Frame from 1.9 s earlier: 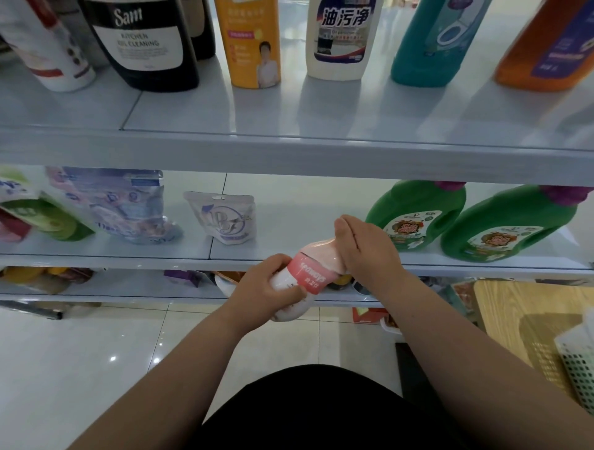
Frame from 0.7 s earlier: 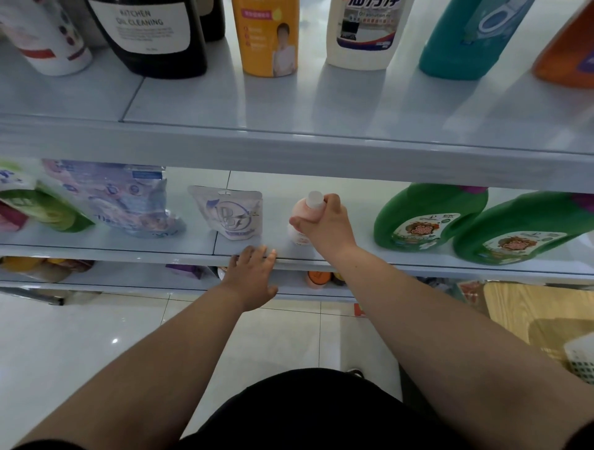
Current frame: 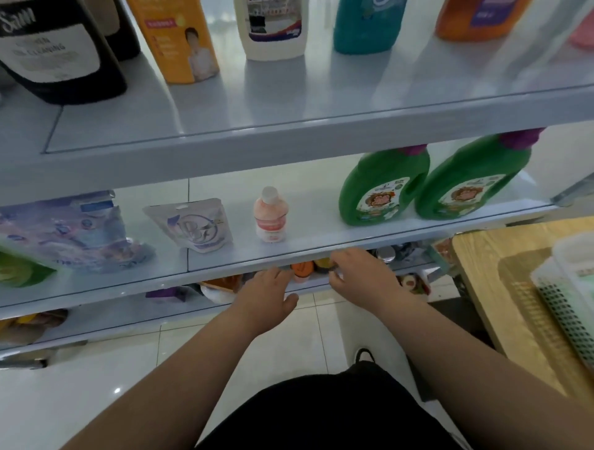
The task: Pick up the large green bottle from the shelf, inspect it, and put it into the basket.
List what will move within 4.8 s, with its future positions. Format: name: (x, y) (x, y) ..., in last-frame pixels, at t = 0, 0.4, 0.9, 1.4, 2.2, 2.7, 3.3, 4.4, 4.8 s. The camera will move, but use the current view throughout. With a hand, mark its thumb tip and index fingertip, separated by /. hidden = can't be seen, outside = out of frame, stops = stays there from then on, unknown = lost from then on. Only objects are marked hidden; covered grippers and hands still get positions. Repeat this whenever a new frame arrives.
large green detergent bottle: (383, 187) (383, 187) (391, 196) (382, 246) (373, 303) (402, 269) (405, 270) (394, 288) (384, 306)
left hand: (295, 292)/(290, 272) (370, 217)/(338, 175) (385, 217)/(357, 187) (371, 238)/(341, 232) (358, 274)/(383, 289) (367, 259)/(374, 265) (369, 268)/(353, 252) (410, 313)/(379, 265) (388, 334)/(371, 275)
right hand: (334, 271)/(337, 269) (397, 257)/(396, 252) (423, 244)/(415, 231) (413, 267)/(404, 255) (409, 298)/(372, 304) (434, 275)/(429, 251) (440, 288)/(428, 261) (456, 256)/(441, 242) (426, 244)/(430, 250)

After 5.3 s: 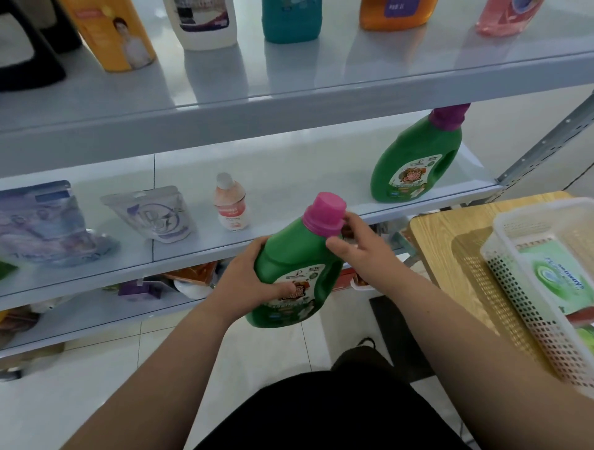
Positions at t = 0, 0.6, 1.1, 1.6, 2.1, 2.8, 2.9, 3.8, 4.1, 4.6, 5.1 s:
large green detergent bottle: (295, 269) (331, 199) (322, 178) (319, 173) stops
large green detergent bottle: (417, 160) (417, 160) (417, 160) (417, 160) (417, 160) (423, 157) (423, 157) (408, 243) (401, 246) (431, 262) (442, 239)
magenta bottle cap: (449, 115) (449, 115) (449, 115) (449, 115) (449, 115) (451, 116) (453, 117) (441, 155) (429, 167) (480, 192) (501, 171)
left hand: (296, 289)/(283, 241) (326, 219)/(304, 182) (307, 244)/(290, 221) (303, 249)/(294, 227) (346, 252)/(341, 228) (423, 172)/(397, 130) (421, 169)/(401, 135) (409, 209)/(371, 191) (411, 251)/(388, 217) (409, 227)/(429, 242) (399, 260)/(409, 236)
right hand: (323, 241)/(325, 217) (342, 205)/(348, 161) (328, 176)/(339, 141) (343, 183)/(356, 155) (389, 254)/(388, 239) (440, 221)/(433, 213) (444, 220)/(437, 212) (445, 249)/(434, 242) (444, 261)/(423, 252) (470, 253)/(447, 259) (475, 269)/(473, 235)

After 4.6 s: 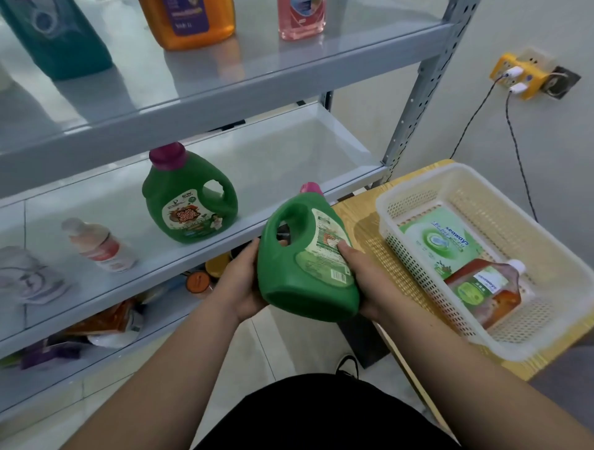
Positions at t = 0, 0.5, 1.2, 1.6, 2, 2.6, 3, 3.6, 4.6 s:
large green detergent bottle: (307, 260) (316, 234) (287, 245) (296, 255) (294, 248) (292, 291) (285, 277) (281, 273) (276, 261)
magenta bottle cap: (311, 189) (327, 165) (267, 173) (278, 173) (324, 220) (328, 241) (328, 235) (324, 231) (330, 214)
left hand: (268, 234)/(294, 243) (276, 265)/(283, 240) (294, 239)/(280, 222) (273, 226)/(271, 229) (301, 275)/(281, 237) (299, 296)/(296, 249) (295, 293)/(288, 249) (289, 292)/(278, 247) (280, 288)/(266, 244)
right hand: (334, 244)/(326, 252) (335, 260)/(339, 225) (317, 259)/(303, 235) (312, 258)/(329, 226) (326, 200)/(325, 194) (325, 222)/(329, 229) (318, 227)/(320, 225) (317, 232)/(313, 216) (337, 232)/(329, 205)

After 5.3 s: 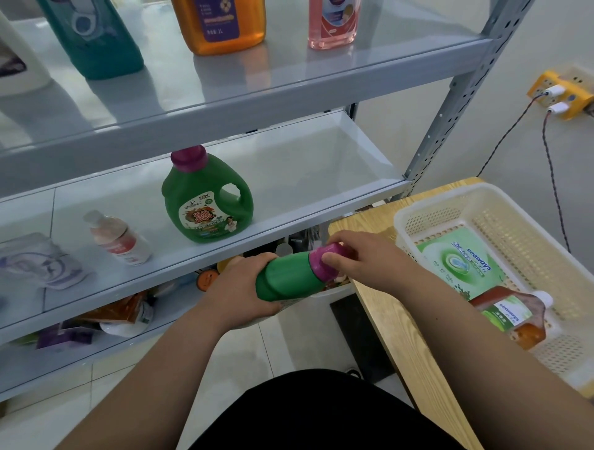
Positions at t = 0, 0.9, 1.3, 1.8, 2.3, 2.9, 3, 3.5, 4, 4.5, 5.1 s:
large green detergent bottle: (286, 279) (287, 289) (291, 294) (303, 326) (389, 293) (491, 258) (488, 258) (461, 262) (461, 264) (452, 276) (353, 326)
magenta bottle cap: (329, 261) (335, 265) (338, 277) (362, 292) (457, 231) (558, 212) (552, 219) (514, 240) (516, 243) (492, 233) (353, 257)
white plastic basket: (499, 280) (499, 280) (499, 280) (499, 280) (499, 280) (499, 280) (499, 280) (499, 280) (488, 272) (493, 281) (384, 316)
left hand: (290, 304)/(284, 264) (287, 309)/(291, 264) (289, 317)/(290, 273) (302, 340)/(312, 295) (412, 291)/(403, 244) (492, 234)/(485, 218) (489, 232)/(474, 220) (457, 246)/(450, 236) (442, 208)/(437, 206) (403, 226)/(403, 223) (282, 319)/(287, 312)
right hand: (323, 257)/(323, 241) (330, 267)/(331, 256) (336, 289)/(333, 267) (360, 281)/(368, 288) (456, 279)/(454, 264) (537, 272)/(546, 274) (519, 269)/(535, 272) (481, 266)/(495, 276) (551, 364)/(575, 375) outside (488, 325)/(488, 318)

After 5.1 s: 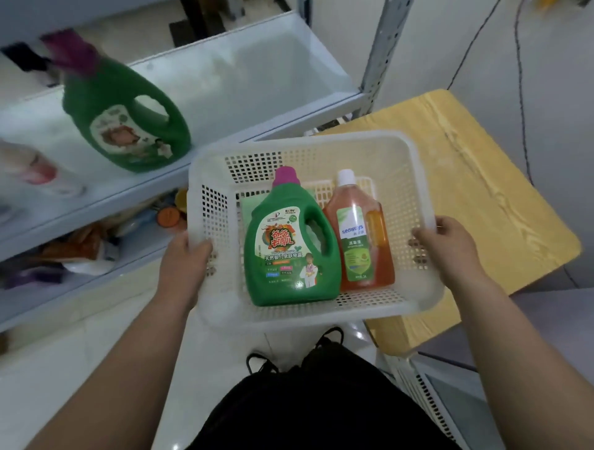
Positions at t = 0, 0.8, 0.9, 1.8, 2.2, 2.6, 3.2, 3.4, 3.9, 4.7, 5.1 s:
large green detergent bottle: (291, 244) (133, 411) (113, 433) (145, 428) (185, 391) (191, 387) (181, 396) (168, 389) (169, 384) (102, 406) (70, 393)
magenta bottle cap: (286, 176) (43, 391) (13, 426) outside (152, 410) (160, 405) (145, 395) (143, 369) (151, 357) (97, 376) (78, 363)
white plastic basket: (313, 230) (129, 388) (104, 412) (125, 420) (171, 388) (179, 382) (170, 388) (166, 380) (171, 374) (109, 398) (79, 389)
left hand: (209, 241)/(216, 235) outside outside outside (190, 437)/(195, 435) (199, 426)/(202, 430) (197, 412)/(204, 416) (187, 402)/(194, 409) (211, 383)/(214, 394) (140, 425)/(142, 438) (87, 431)/(89, 444)
right hand: (416, 230)/(419, 225) (190, 285)/(191, 281) (159, 303)/(163, 297) (115, 347)/(113, 348) (160, 336)/(164, 335) (168, 335)/(171, 334) (156, 338)/(142, 338) (181, 325)/(169, 318) (190, 328)/(183, 316) (147, 359)/(143, 351) (124, 372)/(130, 364)

